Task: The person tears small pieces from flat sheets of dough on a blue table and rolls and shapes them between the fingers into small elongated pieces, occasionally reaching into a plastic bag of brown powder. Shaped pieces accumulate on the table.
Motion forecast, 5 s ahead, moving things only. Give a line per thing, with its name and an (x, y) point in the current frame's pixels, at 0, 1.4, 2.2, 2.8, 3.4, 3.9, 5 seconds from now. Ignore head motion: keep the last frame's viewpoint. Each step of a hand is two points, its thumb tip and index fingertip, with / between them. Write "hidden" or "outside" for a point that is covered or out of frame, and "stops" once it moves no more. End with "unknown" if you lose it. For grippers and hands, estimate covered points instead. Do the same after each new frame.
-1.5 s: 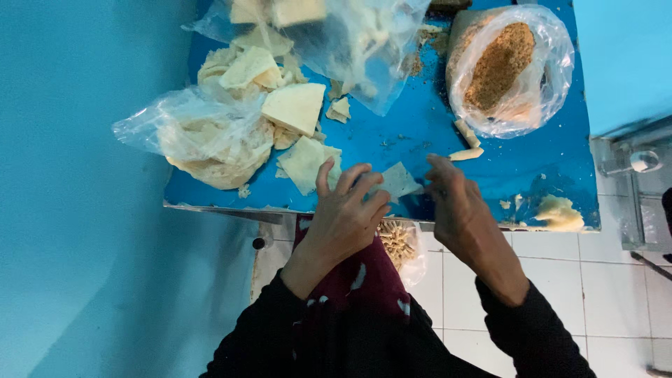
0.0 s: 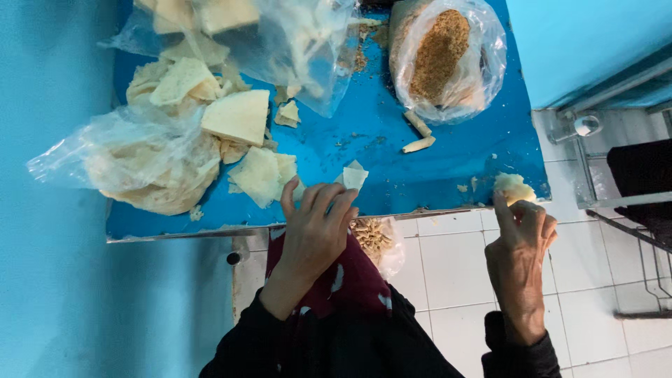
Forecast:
thin dough wrapper piece: (352, 177) (370, 177) (372, 178) (369, 176) stops
left hand: (355, 208)/(354, 193) (374, 216)/(384, 190) (375, 217)/(384, 191) (365, 217)/(380, 191) (357, 213)/(370, 191) (328, 188)/(330, 175) (345, 186)/(336, 187)
right hand: (515, 237)/(493, 199) (422, 176)/(382, 164) (418, 163)/(367, 157) (457, 98)/(431, 83) (430, 72)/(445, 17) (439, 77)/(436, 27) (422, 202)/(390, 173)

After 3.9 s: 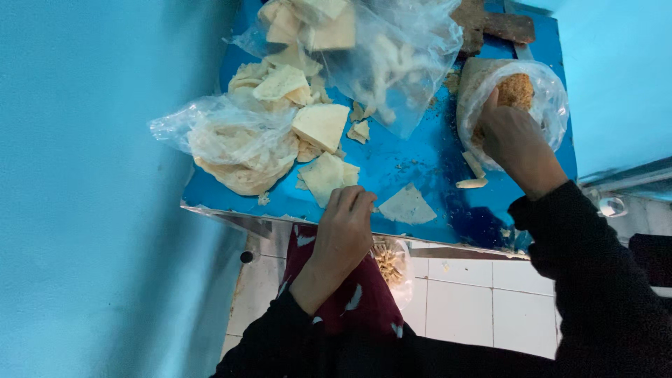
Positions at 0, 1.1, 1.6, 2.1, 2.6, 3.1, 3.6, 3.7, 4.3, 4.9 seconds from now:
thin dough wrapper piece: (407, 207) (405, 208) (409, 207) (408, 203) (408, 197) (406, 198) (409, 203) (409, 206) (500, 184) (500, 184)
small stack of dough sheets: (328, 176) (328, 176) (328, 176) (328, 176) (328, 176) (328, 176) (328, 176) (328, 176) (328, 176) (343, 183)
left hand: (367, 208)/(372, 196) (384, 210)/(376, 209) (393, 213)/(391, 207) (391, 222)/(400, 212) (395, 212)/(399, 203) (395, 191)/(392, 189) (391, 206)/(394, 200) (390, 211)/(392, 207) (381, 196)/(362, 156) (330, 189)/(337, 170)
right hand: (487, 131)/(494, 87) (452, 242)/(430, 207) (435, 219)/(438, 184) (419, 228)/(427, 184) (419, 208)/(420, 159) (418, 198)/(422, 147) (415, 209)/(417, 164) (416, 214)/(420, 168) (426, 210)/(430, 166) (498, 186)/(493, 146)

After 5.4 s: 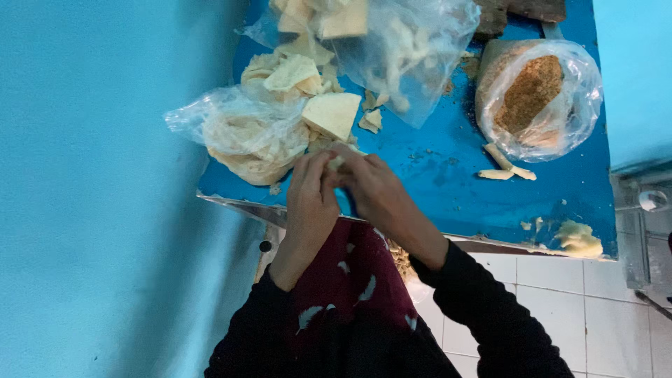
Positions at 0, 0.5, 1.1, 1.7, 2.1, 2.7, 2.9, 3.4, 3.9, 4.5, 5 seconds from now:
thin dough wrapper piece: (338, 164) (370, 148) (431, 195) (416, 205) (417, 210) (418, 207) (421, 209) (423, 210) (412, 208) (420, 207) (420, 206)
small stack of dough sheets: (334, 168) (357, 172) stops
left hand: (333, 174)/(335, 152) (360, 146)/(359, 142) (427, 186)/(437, 158) (393, 232)/(403, 219) (396, 229)/(396, 218) (398, 228)/(400, 217) (399, 231)/(401, 219) (401, 230)/(401, 217) (395, 217)/(387, 206) (392, 209)/(386, 204) (393, 213)/(398, 204)
right hand: (343, 181)/(340, 146) (378, 165)/(385, 117) (502, 222)/(513, 184) (566, 302)/(547, 247) (500, 246)/(473, 210) (460, 233)/(425, 207) (539, 139)/(521, 120) (501, 113)/(527, 64) (425, 217)/(426, 186) (474, 232)/(461, 192) (452, 225)/(455, 178)

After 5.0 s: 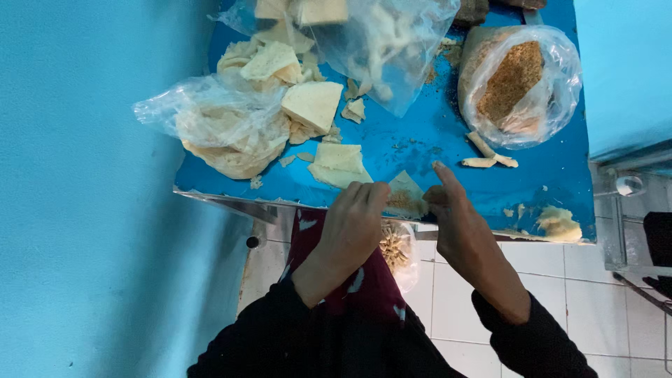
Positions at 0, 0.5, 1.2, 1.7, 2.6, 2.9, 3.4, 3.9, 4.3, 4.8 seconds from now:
thin dough wrapper piece: (405, 196) (404, 197) (403, 195) (402, 186) (401, 186) (403, 187) (402, 181) (479, 149) stops
thin dough wrapper piece: hidden hidden hidden hidden hidden hidden hidden (340, 161) (416, 176) (425, 191)
left hand: (378, 204)/(384, 195) (373, 199)/(369, 195) (375, 218)/(391, 202) (389, 199)/(390, 194) (386, 192)/(386, 180) (383, 200)/(384, 195) (401, 193)/(382, 146) (342, 194)/(339, 177) (350, 185)/(344, 175) (406, 216)/(410, 194)
right hand: (437, 215)/(439, 168) (434, 211)/(438, 168) (420, 213)/(433, 171) (407, 202)/(408, 150) (421, 193)/(414, 149) (422, 193)/(419, 156) (418, 202)/(414, 156) (367, 181)/(365, 137) (435, 163)/(436, 124) (496, 197)/(494, 171)

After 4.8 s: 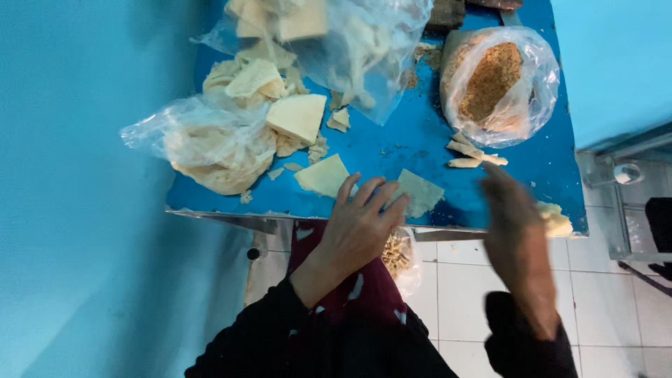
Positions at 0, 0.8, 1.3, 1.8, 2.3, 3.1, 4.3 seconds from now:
thin dough wrapper piece: (417, 193) (404, 197) (405, 197) (406, 197) (400, 199) (406, 196) (403, 187)
left hand: (399, 219)/(402, 197) (385, 226)/(391, 209) (386, 226)/(391, 210) (383, 221)/(385, 205) (381, 207)/(370, 196) (390, 203)/(387, 198) (392, 198)/(395, 195)
right hand: (487, 195)/(483, 170) (430, 199)/(396, 174) (484, 153)/(463, 142) (463, 95)/(483, 46) (411, 188)/(419, 156) (439, 206)/(428, 172) (413, 197)/(416, 149)

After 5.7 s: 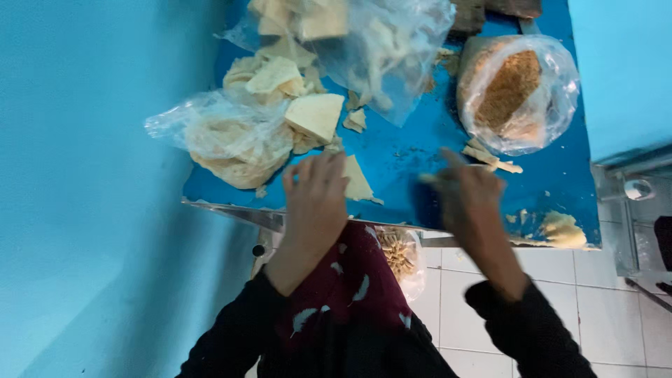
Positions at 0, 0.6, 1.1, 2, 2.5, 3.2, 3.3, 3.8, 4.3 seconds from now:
thin dough wrapper piece: (428, 180) (473, 183) stops
thin dough wrapper piece: hidden (357, 174) (376, 174) (419, 204) (414, 208) (421, 204) stops
small stack of dough sheets: (353, 178) (351, 174) (359, 175) (316, 173) stops
left hand: (350, 182)/(341, 151) (349, 170)/(339, 153) (352, 165)/(350, 156) (397, 235)/(404, 218) (393, 236)/(400, 220) (398, 232)/(410, 216) (398, 231)/(411, 216) stops
right hand: (436, 186)/(440, 154) (359, 173)/(372, 129) (384, 173)/(395, 139) (513, 264)/(511, 229) (538, 293)/(536, 256) (453, 208)/(419, 181) (460, 202)/(431, 173) (519, 144)/(499, 131) (482, 118)/(494, 83)

